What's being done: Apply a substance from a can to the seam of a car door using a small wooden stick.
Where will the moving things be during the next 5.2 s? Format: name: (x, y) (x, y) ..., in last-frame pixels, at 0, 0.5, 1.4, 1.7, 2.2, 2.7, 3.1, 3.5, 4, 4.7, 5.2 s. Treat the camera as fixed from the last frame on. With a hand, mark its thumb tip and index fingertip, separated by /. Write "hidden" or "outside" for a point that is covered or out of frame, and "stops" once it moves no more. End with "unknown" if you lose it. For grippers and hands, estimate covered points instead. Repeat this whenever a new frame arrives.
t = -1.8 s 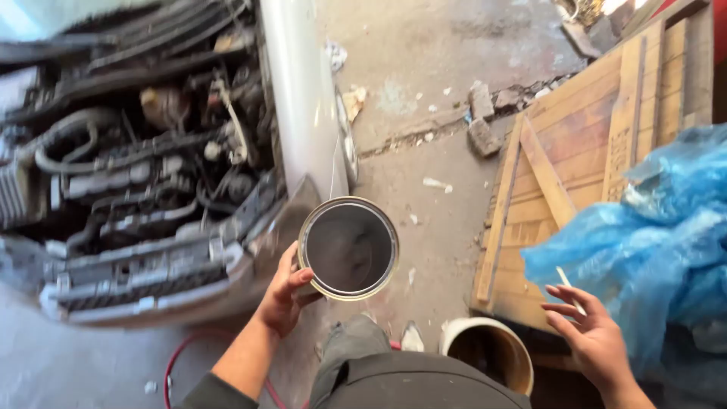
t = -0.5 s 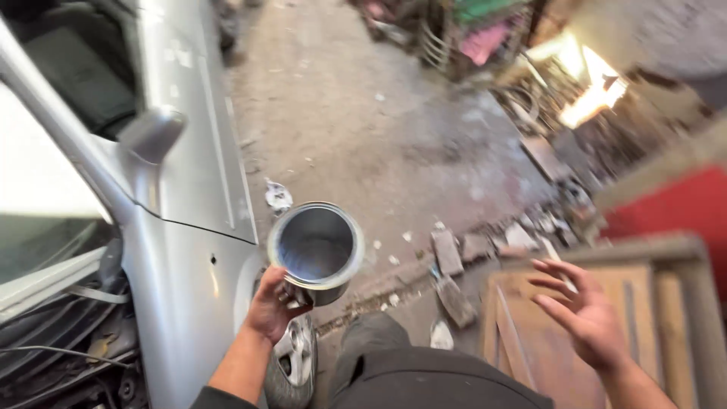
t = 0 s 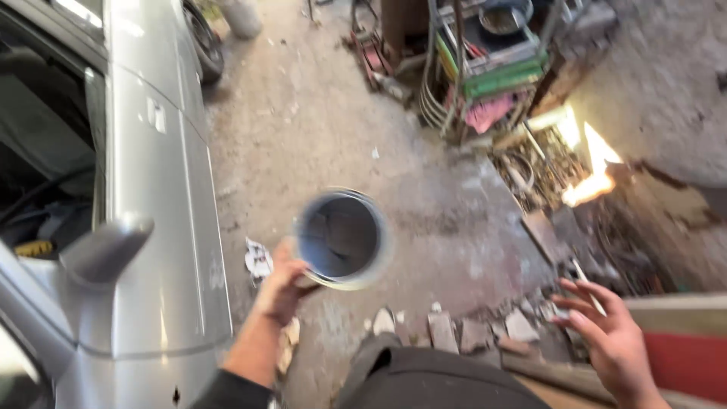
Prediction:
open blue metal paint can: (340, 239) (379, 178) (355, 68) (262, 107) (239, 152) outside (281, 10) (271, 10) (293, 34) (298, 37) (293, 42)
small thin wooden stick: (588, 286) (566, 193) (524, 17) outside outside outside outside outside hidden hidden hidden
left hand: (299, 261)/(301, 234) (338, 200)/(341, 192) (344, 98)/(296, 87) (260, 125)/(237, 132) (239, 196)/(245, 194) (312, 11)/(269, 34) (291, 15)/(233, 65) (302, 19)/(227, 75) (308, 38)/(254, 97) (311, 38)/(260, 100) (302, 48)/(259, 102)
right hand: (576, 315)/(577, 282) (557, 213)/(557, 189) (541, 34)/(538, 3) outside outside outside outside outside (312, 56)/(306, 64) (310, 59)/(303, 68) (310, 44)/(313, 48)

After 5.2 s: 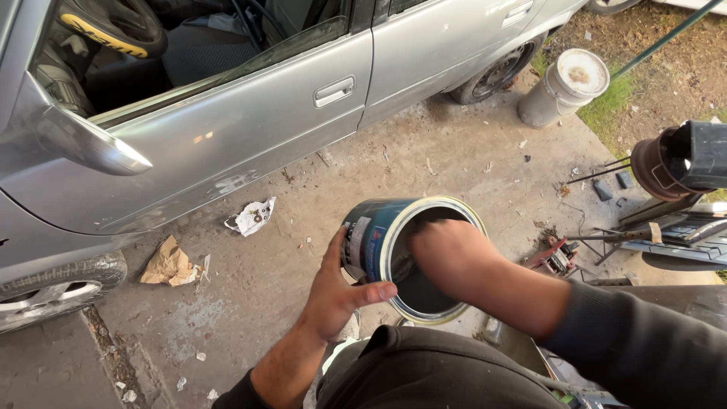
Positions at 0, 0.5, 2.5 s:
open blue metal paint can: (411, 257) (402, 248) (403, 183)
small thin wooden stick: hidden (463, 231) (433, 135)
left hand: (389, 291)/(348, 228) (361, 280)/(347, 223) (379, 216)/(368, 197)
right hand: (431, 260)/(431, 260) (501, 234)/(492, 233) (446, 126)/(443, 128)

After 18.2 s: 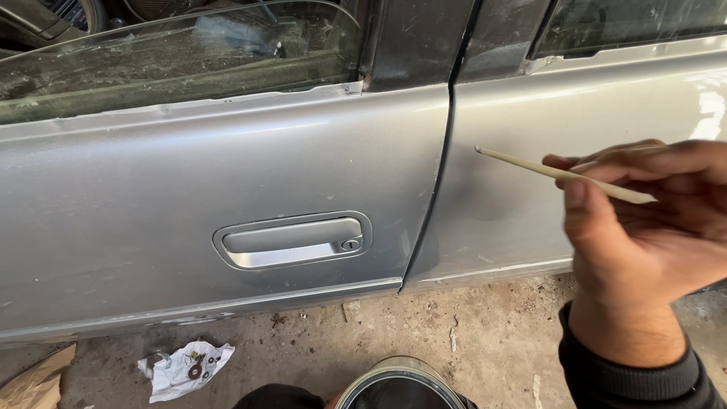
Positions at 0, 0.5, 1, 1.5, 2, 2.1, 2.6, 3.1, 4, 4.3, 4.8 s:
small thin wooden stick: (562, 175) (550, 270) (540, 325) (514, 359) (400, 387) hidden hidden hidden (459, 360) (466, 361) (506, 283)
right hand: (575, 163)/(620, 166) (576, 280)/(599, 279) (561, 336)/(568, 326) (528, 352)/(543, 340) outside/(417, 405) (417, 408)/(419, 398) (407, 390)/(402, 384) (412, 390)/(406, 387) (489, 338)/(481, 324) (500, 329)/(495, 319) (562, 260)/(566, 264)

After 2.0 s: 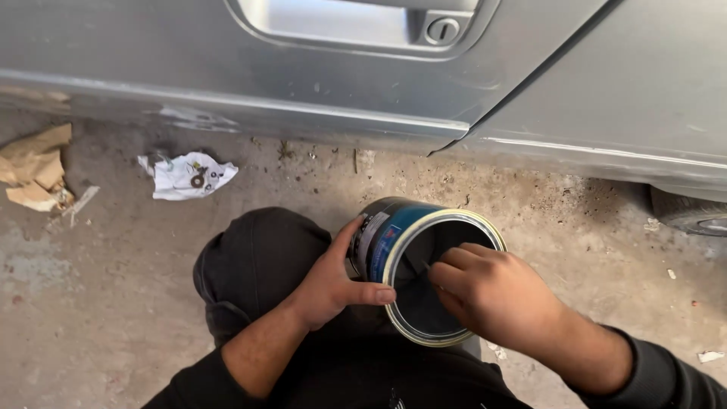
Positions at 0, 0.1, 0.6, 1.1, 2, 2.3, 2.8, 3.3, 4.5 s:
small thin wooden stick: (428, 267) hidden hidden hidden (507, 254) (521, 255) (644, 163) outside outside
left hand: (387, 290)/(363, 220) (394, 302)/(363, 218) (393, 299)/(366, 212) (389, 293)/(367, 212) (377, 289)/(369, 227) (374, 288)/(366, 233) (362, 290)/(360, 241) (357, 289)/(349, 247) (356, 293)/(350, 249)
right hand: (439, 294)/(444, 287) (439, 291)/(444, 282) (424, 276)/(418, 270) (428, 277)/(421, 273) (553, 239)/(550, 221) (577, 229)/(578, 215) outside outside outside

